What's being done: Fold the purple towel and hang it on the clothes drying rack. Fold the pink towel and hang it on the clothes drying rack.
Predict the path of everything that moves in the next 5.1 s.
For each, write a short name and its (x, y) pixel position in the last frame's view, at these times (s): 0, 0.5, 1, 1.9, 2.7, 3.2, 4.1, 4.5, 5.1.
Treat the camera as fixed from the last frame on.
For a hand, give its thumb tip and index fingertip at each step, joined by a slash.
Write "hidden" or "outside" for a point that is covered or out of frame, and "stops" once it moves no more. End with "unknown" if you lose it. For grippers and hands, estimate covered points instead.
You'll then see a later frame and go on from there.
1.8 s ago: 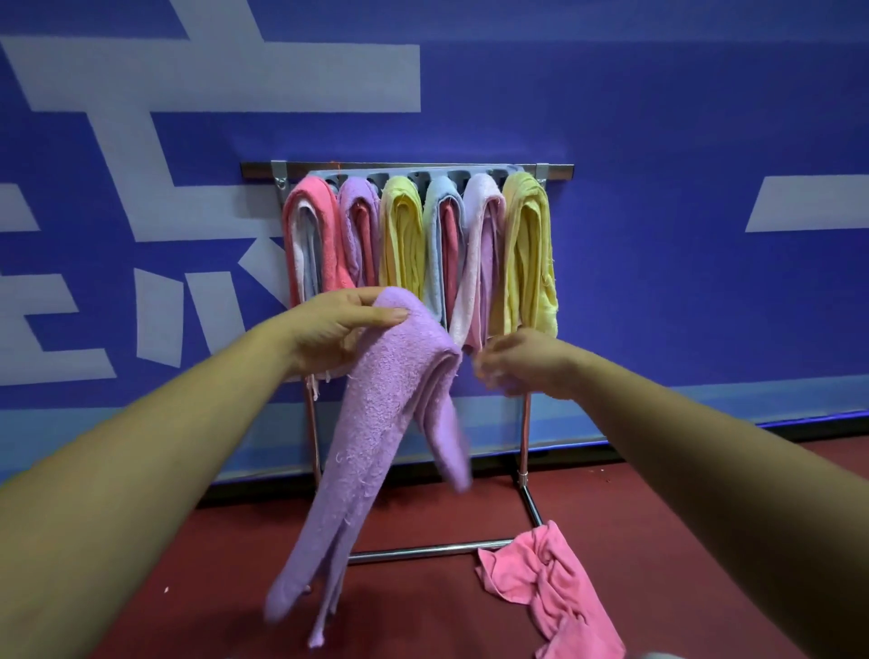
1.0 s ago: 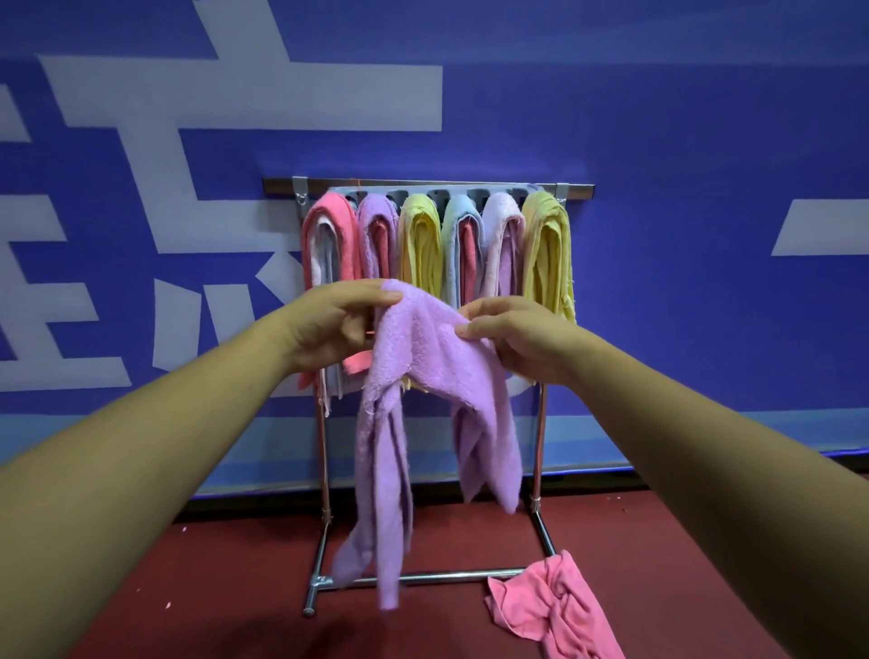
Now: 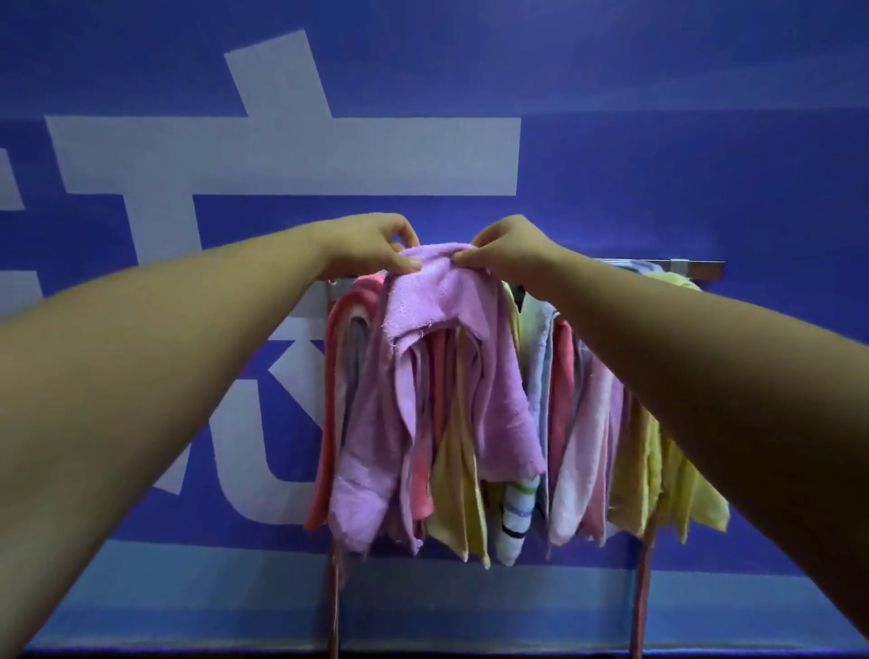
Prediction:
purple towel: (428, 326) (417, 375) (411, 396) (414, 400) (419, 405) (420, 404) (423, 452) stops
left hand: (419, 266)/(417, 253) (406, 282)/(409, 276) (415, 325)/(417, 320) (430, 340)/(431, 300) (423, 374)/(418, 324) (414, 440)/(399, 415) outside outside outside
right hand: (455, 258)/(470, 267) (441, 278)/(447, 275) (455, 321)/(460, 320) (446, 348)/(438, 327) (443, 375)/(447, 347) (446, 437)/(454, 395) outside outside outside

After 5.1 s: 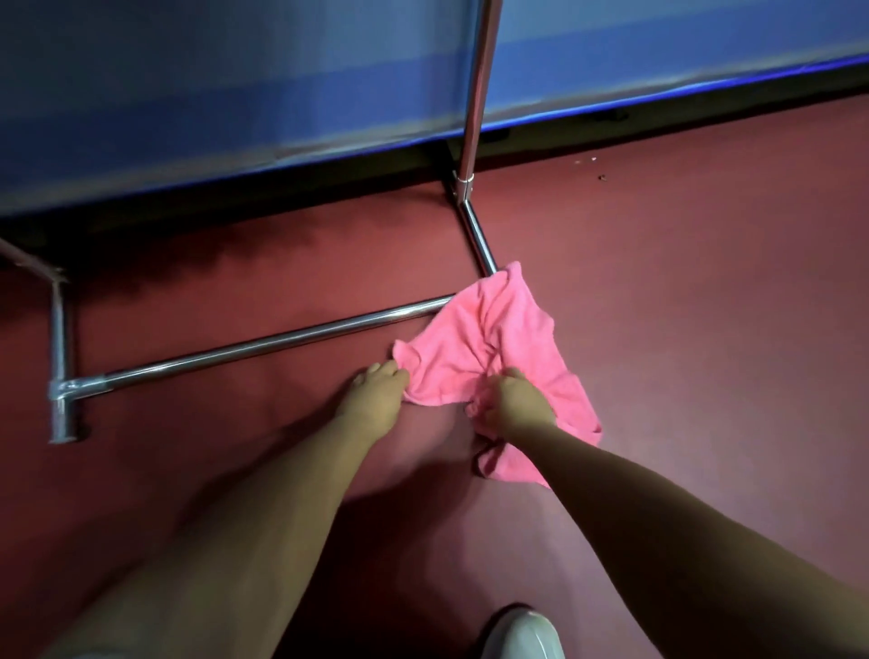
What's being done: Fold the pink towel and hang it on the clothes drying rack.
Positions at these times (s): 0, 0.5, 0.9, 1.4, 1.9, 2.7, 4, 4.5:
pink towel: (500, 367) (414, 386) hidden hidden hidden hidden hidden hidden
left hand: (395, 401)/(403, 380) (381, 302)/(365, 288) unknown
right hand: (475, 413)/(484, 399) (464, 365)/(480, 354) unknown

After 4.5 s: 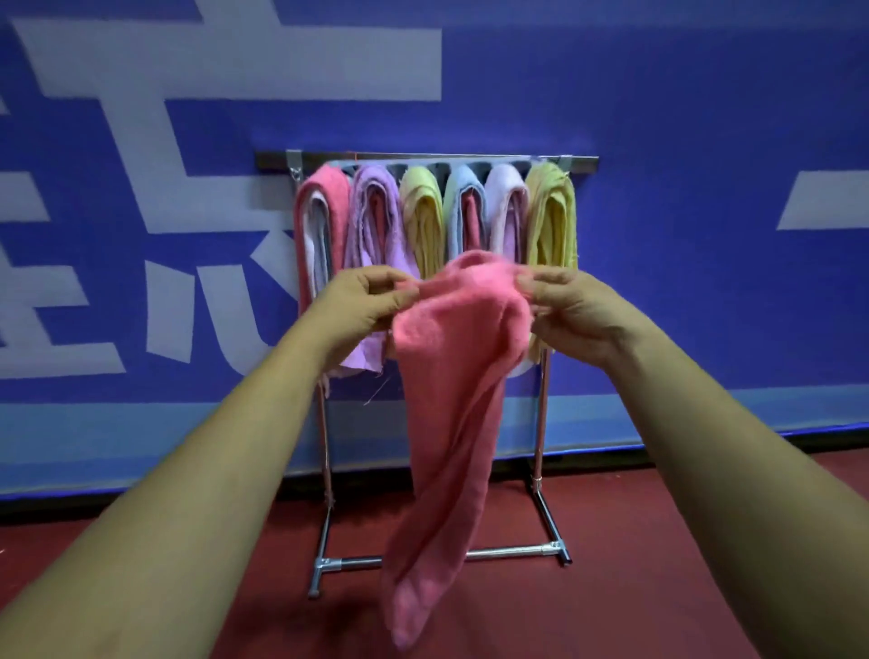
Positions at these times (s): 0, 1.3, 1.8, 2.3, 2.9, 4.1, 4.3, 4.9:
pink towel: (451, 421) (486, 444) (463, 443) (469, 448) (486, 450) (487, 436) (455, 403) (458, 419)
left hand: (415, 299)/(414, 295) (449, 283)/(465, 279) (476, 262)/(469, 261) (455, 292)/(436, 301) (472, 277)/(466, 260) (476, 442)/(478, 430) (452, 367)/(462, 356) (472, 351)/(489, 346)
right hand: (506, 290)/(495, 289) (530, 271)/(525, 268) (489, 269)/(476, 268) (501, 285)/(506, 289) (514, 285)/(527, 264) (556, 255)/(563, 253) (561, 332)/(577, 332) (477, 340)/(481, 354)

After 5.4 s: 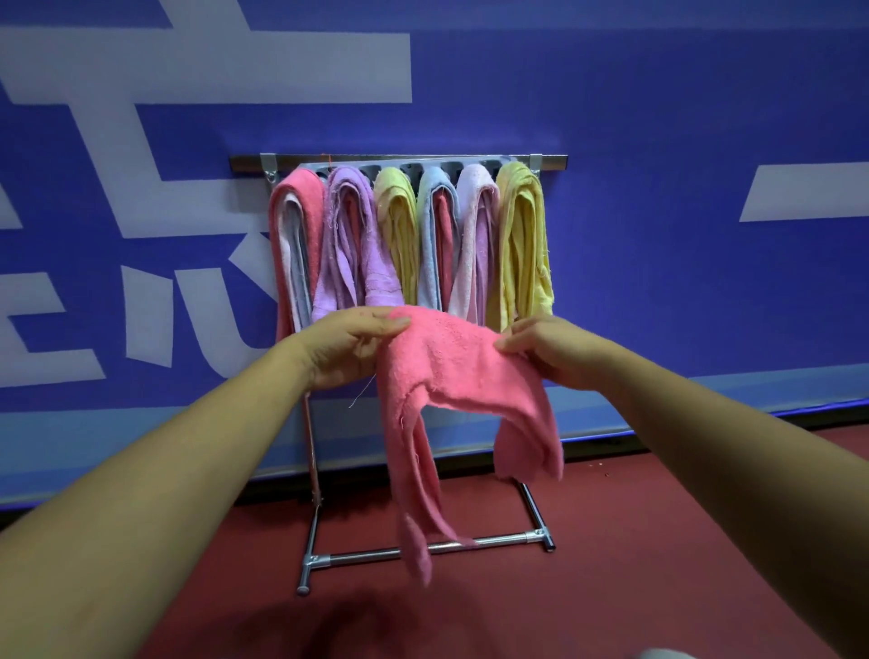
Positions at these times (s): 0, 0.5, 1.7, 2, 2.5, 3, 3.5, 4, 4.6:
pink towel: (445, 380) (430, 359) (491, 234) (517, 221) (513, 243) (502, 253) (500, 255) stops
left hand: (409, 328)/(432, 328) (428, 309)/(428, 323) (471, 194)/(476, 196) (515, 164)/(517, 158) (501, 169)/(494, 173) (512, 163)/(502, 159) (510, 182)/(518, 164) (500, 198)/(499, 175) (529, 191)/(523, 163)
right hand: (495, 353)/(501, 353) (458, 289)/(439, 295) (514, 185)/(516, 197) (557, 137)/(548, 149) (543, 179)/(539, 177) (535, 172)/(533, 174) (531, 191)/(527, 178) (546, 182)/(538, 177) (529, 209)/(520, 196)

